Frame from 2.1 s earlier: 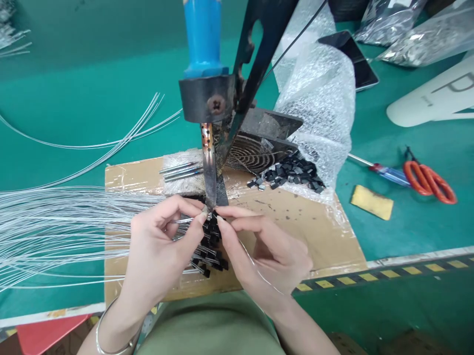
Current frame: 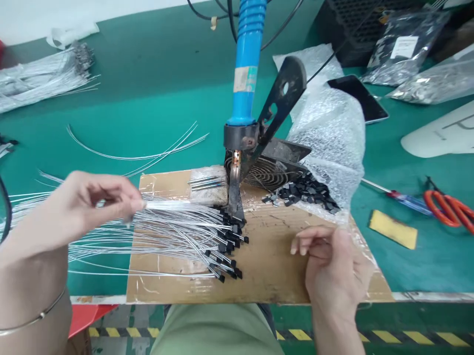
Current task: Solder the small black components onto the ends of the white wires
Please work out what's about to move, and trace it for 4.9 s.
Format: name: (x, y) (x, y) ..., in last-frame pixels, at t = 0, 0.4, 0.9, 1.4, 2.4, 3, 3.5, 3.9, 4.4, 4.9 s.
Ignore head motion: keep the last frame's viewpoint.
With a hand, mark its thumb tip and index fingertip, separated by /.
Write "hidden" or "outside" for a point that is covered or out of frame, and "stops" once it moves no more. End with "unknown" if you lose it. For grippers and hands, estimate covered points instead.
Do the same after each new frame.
thin solder wire: (302, 259) (285, 272) (301, 275) (297, 275) (279, 277) (282, 251) (276, 263) (273, 260) stops
small bunch of white wires: (111, 201) (134, 231) (101, 157) (121, 210) hidden (160, 220) stops
left hand: (131, 163)/(129, 168) (165, 233)/(162, 244) (142, 123)/(139, 126) (154, 227)/(146, 238) unknown
right hand: (333, 227)/(300, 238) (249, 245)/(238, 255) (268, 242)/(255, 250) (256, 244)/(247, 255) (236, 252)/(239, 265) (290, 234)/(243, 242) (239, 244)/(231, 243) (237, 245)/(233, 247) (236, 245)/(235, 251) (240, 241)/(235, 245)

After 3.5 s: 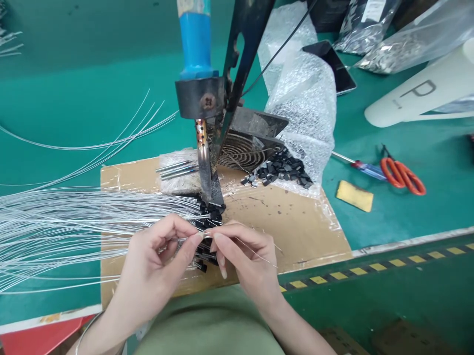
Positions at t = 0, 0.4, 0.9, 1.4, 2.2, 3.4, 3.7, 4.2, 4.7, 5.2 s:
left hand: (199, 235)/(198, 246) (200, 236)/(198, 249) (201, 239)/(199, 251) (200, 235)/(201, 246) (197, 236)/(200, 246) (198, 233)/(198, 241) (198, 233)/(199, 241) (201, 237)/(200, 246) (197, 235)/(198, 242) (197, 229)/(196, 235)
right hand: (216, 236)/(207, 237) (213, 238)/(210, 239) (212, 237)/(212, 243) (215, 233)/(211, 238) (214, 232)/(212, 242) (210, 235)/(209, 235) (211, 234)/(209, 236) (213, 234)/(213, 243) (215, 233)/(211, 239) (228, 221)/(222, 220)

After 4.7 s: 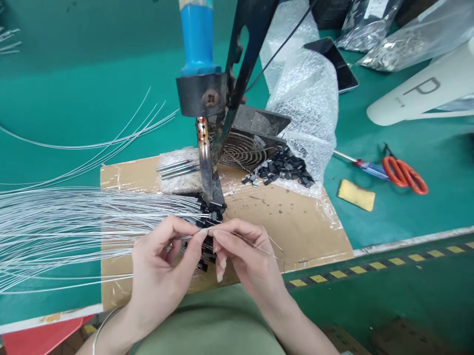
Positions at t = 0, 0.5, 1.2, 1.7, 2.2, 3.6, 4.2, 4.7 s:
thin solder wire: (255, 246) (258, 242) (299, 224) (281, 242) (264, 248) (261, 260) (262, 249) (261, 248)
small bunch of white wires: (104, 234) (103, 233) (102, 232) (103, 230) (106, 228) (107, 217) (108, 211) (107, 211)
small black component: hidden hidden (260, 194) (230, 219) (210, 225) (207, 210) (207, 206) (207, 205)
left hand: (198, 234)/(199, 242) (198, 229)/(197, 235) (196, 228)/(195, 234) (196, 226)/(195, 233) (202, 231)/(202, 238) (203, 215)/(202, 223) (202, 207)/(203, 212) (198, 207)/(202, 212)
right hand: (217, 233)/(212, 239) (229, 220)/(223, 219) (262, 193)/(263, 191) (233, 218)/(232, 214) (214, 225)/(210, 221) (229, 229)/(235, 238) (226, 220)/(235, 232) (226, 219)/(235, 232)

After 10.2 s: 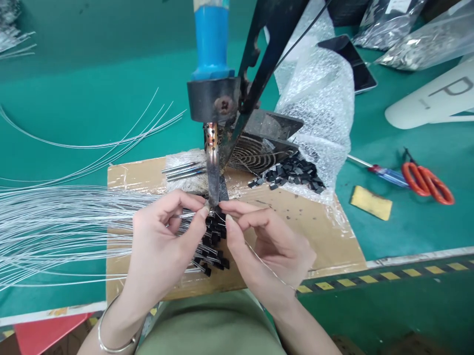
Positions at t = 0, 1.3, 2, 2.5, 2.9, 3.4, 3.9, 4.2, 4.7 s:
thin solder wire: (261, 262) (262, 265) (261, 265) (261, 266) (260, 268) (259, 268) (259, 268) (259, 268) (275, 258)
left hand: (206, 210)/(208, 216) (208, 210)/(209, 219) (208, 212)/(209, 219) (207, 213)/(208, 220) (207, 212)/(209, 219) (208, 213)/(210, 220) (209, 213)/(209, 220) (208, 214)/(208, 221) (206, 217)/(206, 225)
right hand: (228, 223)/(233, 236) (228, 222)/(231, 233) (225, 223)/(228, 232) (224, 224)/(228, 232) (224, 222)/(226, 232) (223, 224)/(226, 230) (224, 222)/(226, 230) (223, 221)/(225, 229) (246, 216)/(247, 220)

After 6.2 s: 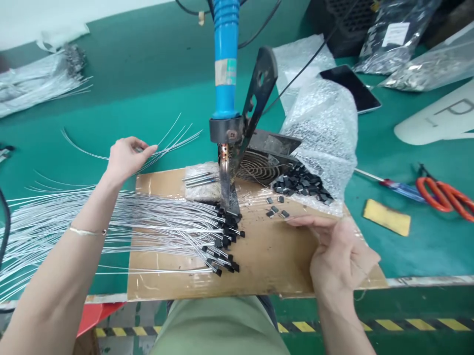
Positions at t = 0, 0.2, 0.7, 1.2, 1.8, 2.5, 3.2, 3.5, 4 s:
thin solder wire: (318, 233) (319, 233) (319, 234) hidden hidden (280, 276) (275, 264) (274, 259) (270, 256)
small bunch of white wires: (137, 166) (136, 168) (114, 164) (119, 226) (139, 235) (140, 228) (148, 224) (150, 220) (149, 220)
left hand: (156, 144)/(150, 152) (171, 150)/(164, 151) (147, 128)/(144, 128) (158, 250)/(150, 255) (195, 244)/(194, 252) (196, 249)/(191, 265) (223, 240)/(223, 250) (222, 240)/(220, 248) (218, 239)/(218, 248)
right hand: (343, 220)/(297, 224) (341, 217)/(296, 223) (336, 216)/(295, 226) (291, 241)/(273, 242) (242, 281)/(239, 242) (233, 254)/(238, 263) (261, 239)/(236, 239) (248, 235)/(231, 239) (232, 240)/(228, 240)

